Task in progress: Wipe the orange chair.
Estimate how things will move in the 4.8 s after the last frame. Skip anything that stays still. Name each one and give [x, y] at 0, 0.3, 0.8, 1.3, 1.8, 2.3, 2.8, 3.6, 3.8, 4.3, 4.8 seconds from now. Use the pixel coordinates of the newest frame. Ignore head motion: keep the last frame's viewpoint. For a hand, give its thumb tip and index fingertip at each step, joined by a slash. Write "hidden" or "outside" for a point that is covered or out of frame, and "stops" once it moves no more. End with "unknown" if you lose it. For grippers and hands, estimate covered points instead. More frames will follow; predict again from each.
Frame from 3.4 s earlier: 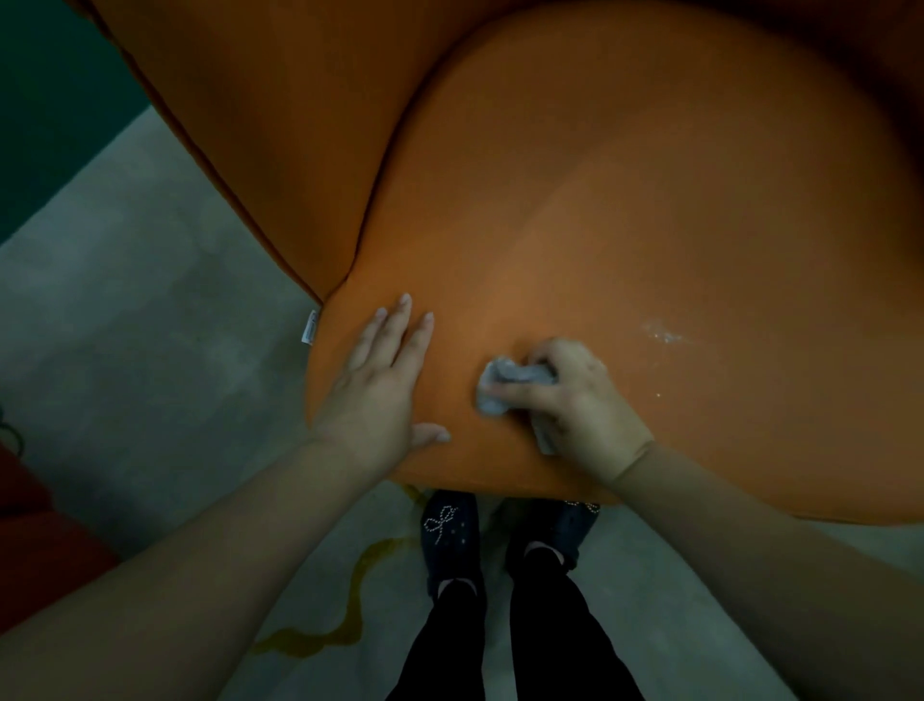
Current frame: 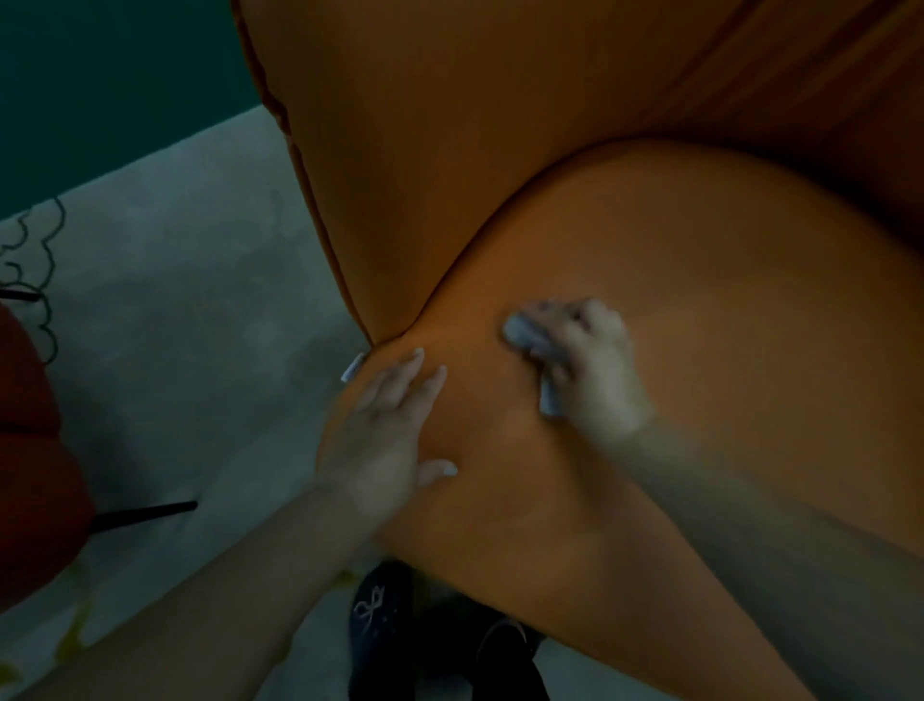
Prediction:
gray cleaning cloth: hidden hidden hidden [472, 465] [596, 491] [739, 519] [720, 538] hidden hidden hidden hidden

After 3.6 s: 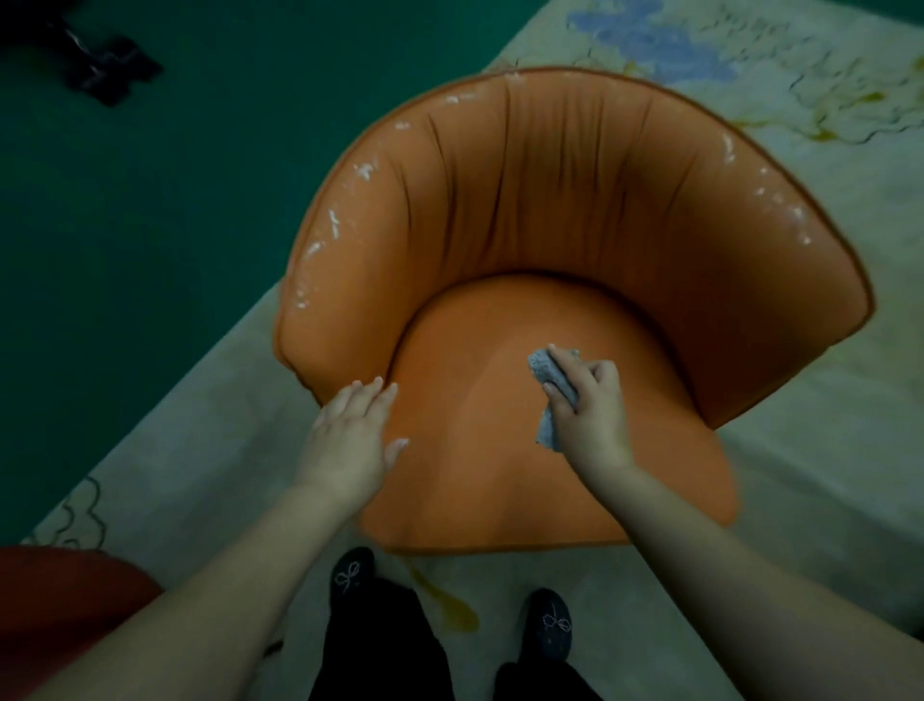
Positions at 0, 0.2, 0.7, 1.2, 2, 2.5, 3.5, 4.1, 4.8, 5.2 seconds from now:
gray cleaning cloth: [552, 380] [502, 369] [395, 338] [359, 273] [319, 286] [305, 280] [296, 303] [320, 264] [334, 260] [345, 225]
left hand: [407, 427]/[389, 371] [364, 413]/[356, 348] [262, 322]/[265, 251] [252, 267]/[264, 209] [295, 262]/[315, 196] [299, 253]/[321, 190] [309, 251]/[329, 180] [310, 244]/[329, 179] [307, 252]/[329, 179] [304, 255]/[330, 182]
right hand: [550, 386]/[553, 345] [497, 374]/[504, 331] [391, 339]/[408, 295] [354, 276]/[373, 238] [316, 284]/[344, 264] [301, 289]/[320, 260] [303, 315]/[300, 276] [319, 270]/[320, 241] [331, 269]/[338, 233] [343, 234]/[344, 204]

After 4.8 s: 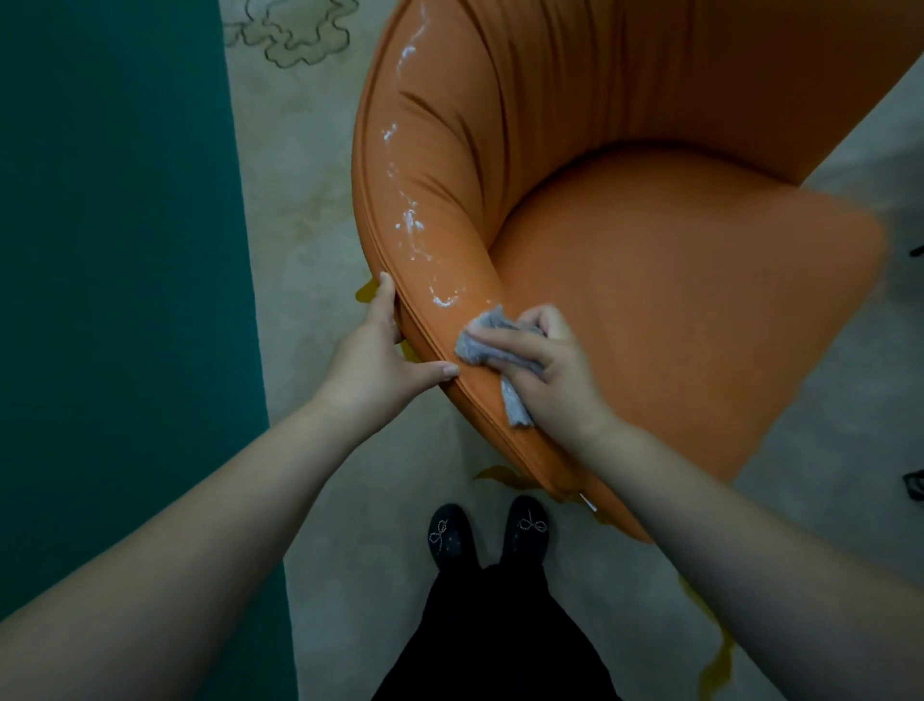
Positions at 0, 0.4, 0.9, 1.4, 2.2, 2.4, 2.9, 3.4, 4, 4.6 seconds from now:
gray cleaning cloth: [497, 347] [455, 300] [444, 267] [426, 236] [391, 131] [405, 180] [399, 142] [404, 80] [431, 10] [451, 17]
left hand: [461, 368]/[379, 267] [456, 374]/[381, 269] [452, 341]/[359, 243] [428, 297]/[349, 189] [392, 234]/[353, 130] [388, 226]/[351, 112] [386, 189]/[355, 80] [393, 138]/[375, 36] [402, 91]/[390, 0] [406, 66]/outside
right hand: [495, 359]/[478, 315] [459, 312]/[434, 278] [450, 282]/[423, 244] [435, 249]/[407, 209] [384, 138]/[376, 109] [401, 192]/[390, 145] [398, 155]/[383, 113] [406, 86]/[390, 48] [425, 16]/outside [441, 19]/outside

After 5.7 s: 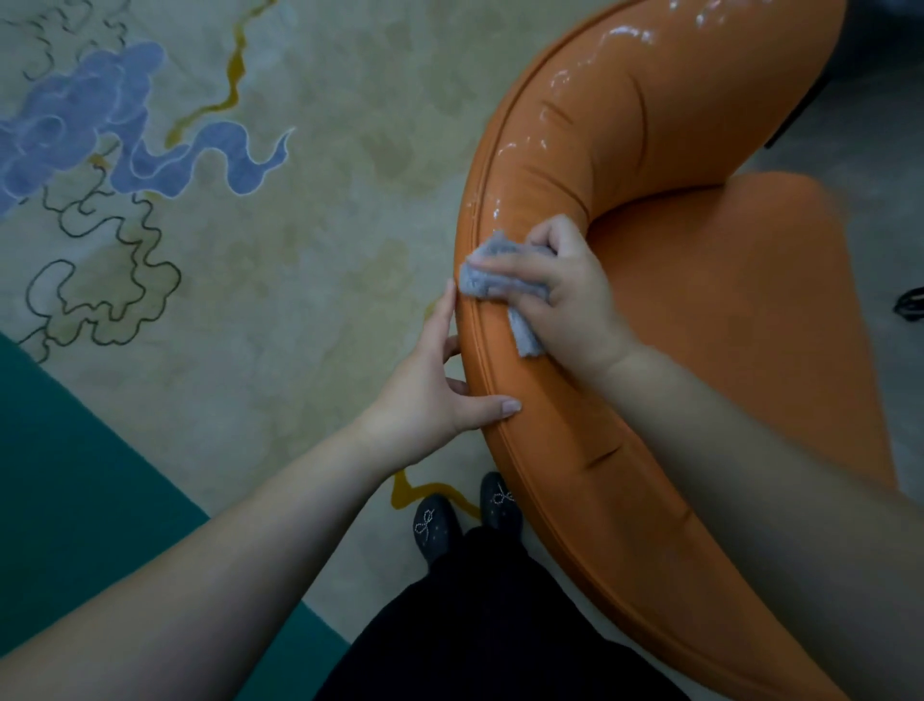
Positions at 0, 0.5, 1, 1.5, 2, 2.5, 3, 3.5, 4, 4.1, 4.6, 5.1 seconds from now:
gray cleaning cloth: [504, 278] [523, 326] [522, 357] [511, 294] [510, 254] [516, 183] [507, 178] [535, 142] [557, 121] [585, 110] [604, 91] [592, 79]
left hand: [519, 406]/[449, 276] [511, 406]/[454, 279] [508, 407]/[454, 281] [516, 400]/[455, 276] [514, 337]/[465, 227] [510, 297]/[464, 187] [486, 260]/[453, 180] [501, 206]/[480, 114] [517, 183]/[492, 122] [524, 175]/[490, 121] [536, 116]/[497, 96] [545, 120]/[515, 76]
right hand: [498, 288]/[482, 256] [516, 335]/[497, 299] [508, 366]/[483, 348] [506, 297]/[484, 270] [500, 254]/[489, 218] [507, 186]/[496, 156] [500, 176]/[487, 146] [526, 145]/[532, 101] [542, 123]/[551, 78] [575, 105]/[589, 69] [592, 90]/[606, 45] [582, 79]/[588, 39]

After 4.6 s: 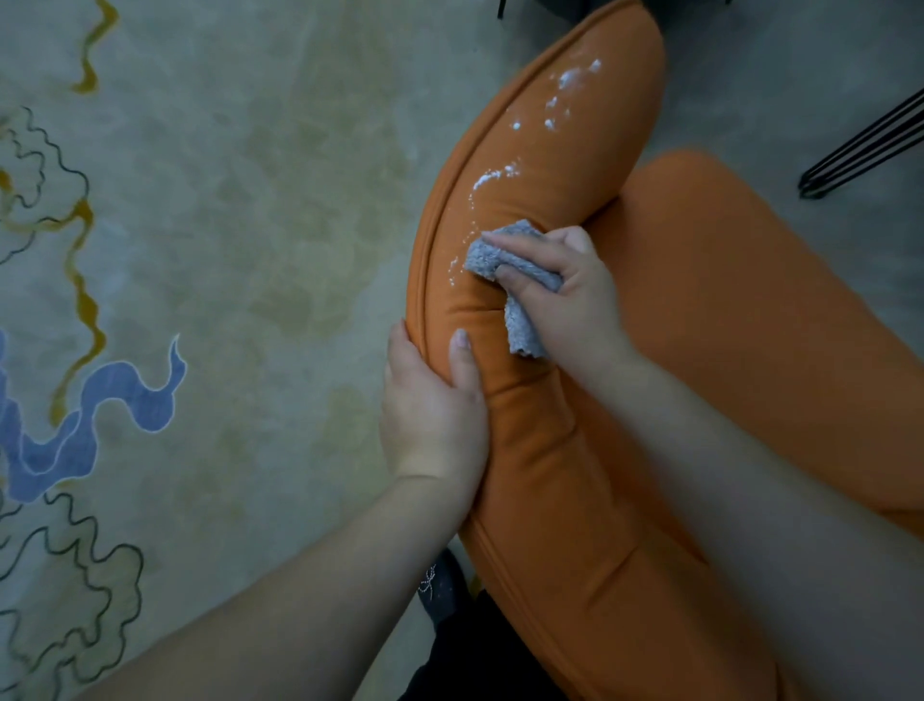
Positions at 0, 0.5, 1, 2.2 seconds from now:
gray cleaning cloth: [511, 264] [487, 251] [469, 276] [464, 249]
left hand: [456, 328]/[395, 311] [471, 335]/[406, 293] stops
right hand: [496, 266]/[488, 224] [477, 256]/[461, 217] [463, 279]/[440, 245] [461, 257]/[439, 217]

